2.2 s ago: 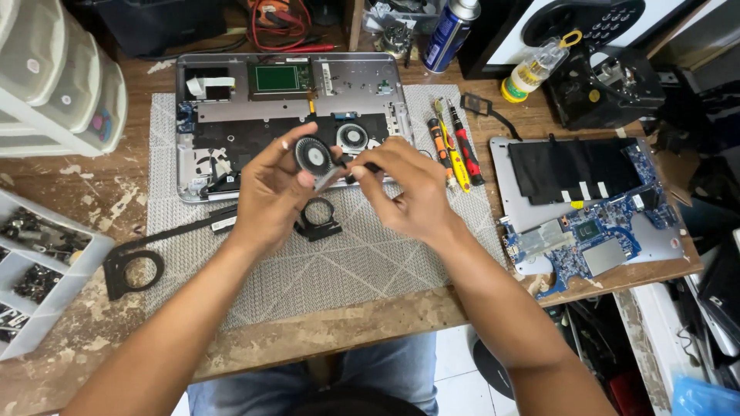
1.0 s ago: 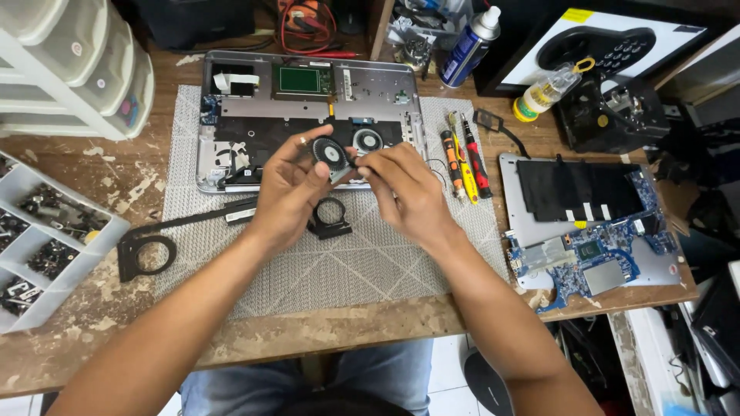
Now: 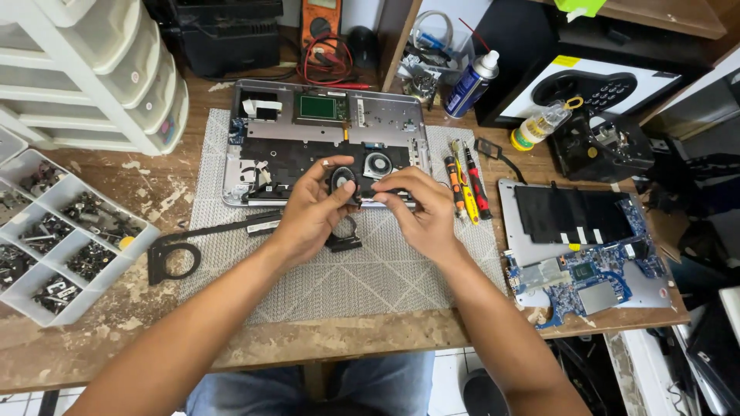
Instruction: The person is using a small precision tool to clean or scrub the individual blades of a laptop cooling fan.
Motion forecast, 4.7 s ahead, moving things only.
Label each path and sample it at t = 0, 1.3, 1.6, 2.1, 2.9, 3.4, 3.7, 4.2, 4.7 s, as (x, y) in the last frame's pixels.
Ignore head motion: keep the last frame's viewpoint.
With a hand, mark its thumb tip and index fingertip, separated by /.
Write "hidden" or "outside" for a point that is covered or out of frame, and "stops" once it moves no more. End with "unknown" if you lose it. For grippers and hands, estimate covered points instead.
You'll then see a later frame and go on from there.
small black cleaning brush: (387, 193) (372, 193) (375, 189) (379, 189) (380, 190) (378, 189) (379, 185) stops
left hand: (353, 183)/(352, 159) (342, 174)/(346, 168) (341, 173)/(343, 167) (342, 174)/(345, 167) (348, 176)/(353, 170) (347, 178)/(350, 171) (350, 180)/(352, 171) (356, 184)/(357, 177) (357, 186)/(357, 178)
right hand: (377, 189)/(376, 187) (365, 194)/(361, 193) (370, 188)/(365, 188) (375, 187)/(369, 189) (377, 183)/(374, 182) (373, 183)/(368, 184) (375, 178)/(368, 179) (376, 182)/(374, 176) (384, 179)/(377, 179)

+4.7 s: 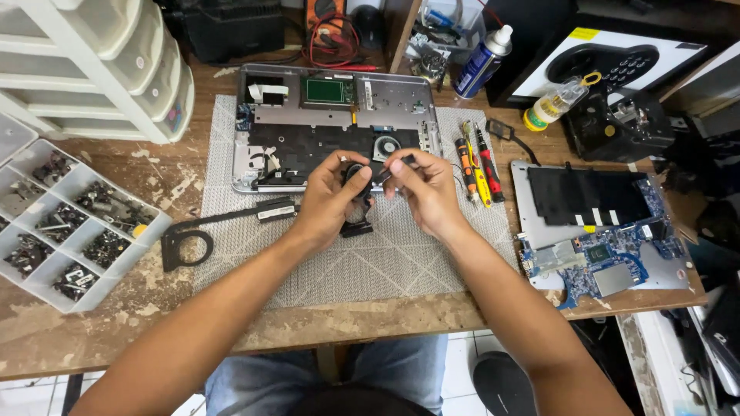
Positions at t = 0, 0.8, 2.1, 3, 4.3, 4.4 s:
small black laptop cooling fan: (356, 177) (360, 191) (360, 195) (369, 206) stops
left hand: (367, 170)/(367, 161) (376, 191)/(368, 175) (373, 198)/(358, 177) (387, 213)/(366, 187) (385, 210)/(362, 190) (384, 209)/(359, 188)

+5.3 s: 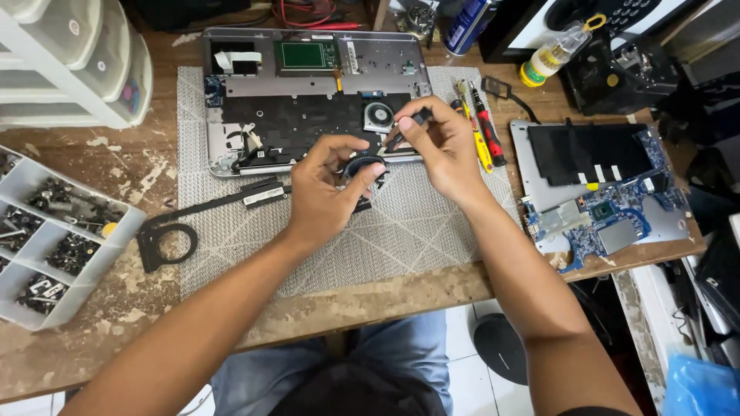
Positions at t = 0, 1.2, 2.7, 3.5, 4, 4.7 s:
left hand: (381, 170)/(367, 146) (378, 162)/(360, 145) (376, 170)/(374, 143) (364, 160)/(366, 130) (369, 162)/(368, 132) (378, 173)/(372, 133)
right hand: (402, 119)/(394, 115) (397, 135)/(378, 117) (393, 134)/(390, 131) (401, 127)/(397, 126) (396, 133)/(394, 130) (393, 144)/(388, 142)

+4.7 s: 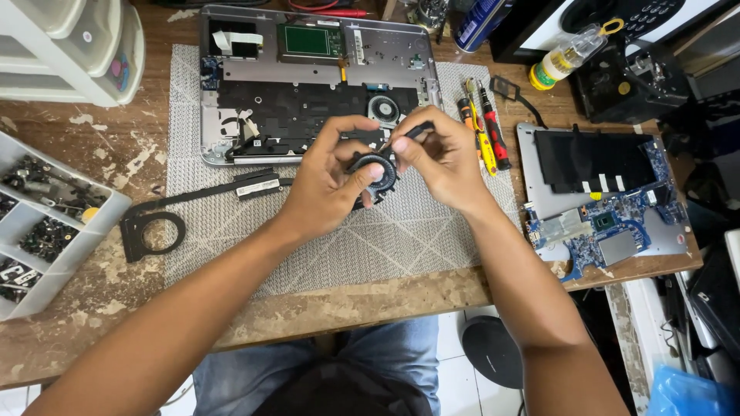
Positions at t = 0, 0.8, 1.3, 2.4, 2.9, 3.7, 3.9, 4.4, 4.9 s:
small black laptop cooling fan: (375, 172) (366, 158) (365, 153) (360, 143) (359, 140) (359, 143) (360, 145) (365, 156) (365, 156)
small black cleaning brush: (406, 138) (409, 139) (413, 128) (398, 134) (405, 126) (414, 122) (401, 131) (395, 143) (401, 137)
left hand: (381, 170)/(378, 127) (368, 155)/(362, 119) (365, 146)/(354, 112) (361, 132)/(357, 118) (360, 134)/(352, 124) (362, 140)/(349, 134) (363, 144)/(349, 136) (375, 154)/(363, 149) (375, 156)/(369, 152)
right hand: (398, 141)/(394, 138) (406, 140)/(400, 146) (410, 127)/(403, 131) (391, 137)/(382, 144) (398, 126)/(390, 132) (409, 120)/(398, 127) (396, 131)/(385, 139) (393, 142)/(383, 151) (402, 135)/(393, 146)

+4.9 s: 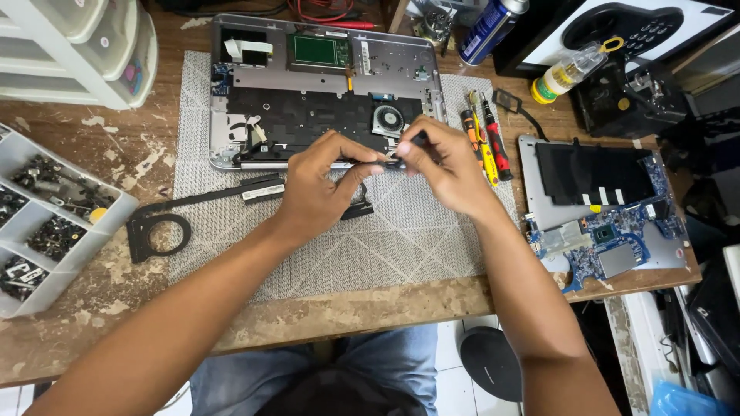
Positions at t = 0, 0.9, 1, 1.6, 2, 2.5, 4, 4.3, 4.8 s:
small black laptop cooling fan: (370, 165) (368, 171) (366, 171) (369, 172) (367, 170) (368, 166) (373, 173) (376, 180) (375, 181)
left hand: (380, 165)/(374, 161) (379, 170)/(380, 166) (381, 168)/(381, 166) (380, 174)/(376, 168) (384, 170)/(382, 166) (383, 177)/(378, 157) (384, 177)/(386, 140) (388, 193)/(389, 147) (385, 195)/(386, 149)

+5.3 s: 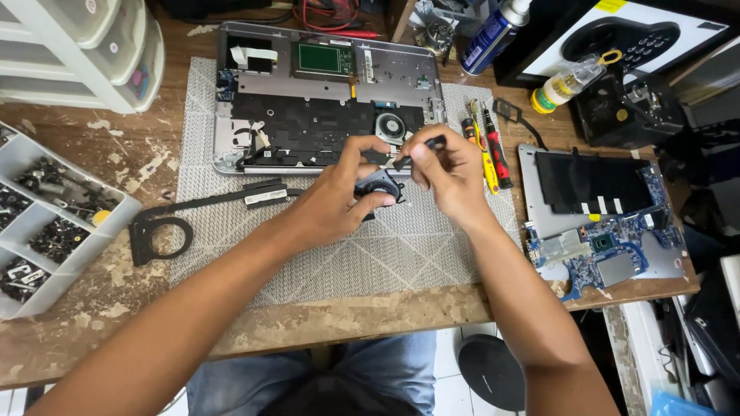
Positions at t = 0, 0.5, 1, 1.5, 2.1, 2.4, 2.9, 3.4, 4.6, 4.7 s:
small black laptop cooling fan: (379, 186) (374, 179) (386, 164) (389, 162) (390, 168) stops
small black cleaning brush: (419, 151) (410, 152) (417, 157) (421, 145) (420, 162) (418, 154) (421, 150) (425, 150) (433, 150) (433, 149)
left hand: (392, 199)/(393, 151) (388, 191)/(390, 148) (391, 188)/(390, 139) (375, 171)/(383, 142) (385, 169)/(398, 143) (388, 173)/(400, 146) (388, 179)/(398, 144) stops
right hand: (415, 146)/(408, 153) (399, 149)/(394, 154) (392, 154)/(390, 155) (410, 144)/(400, 143) (395, 156)/(386, 151) (399, 153)/(390, 149) (402, 148)/(394, 145) (404, 144)/(399, 144) stops

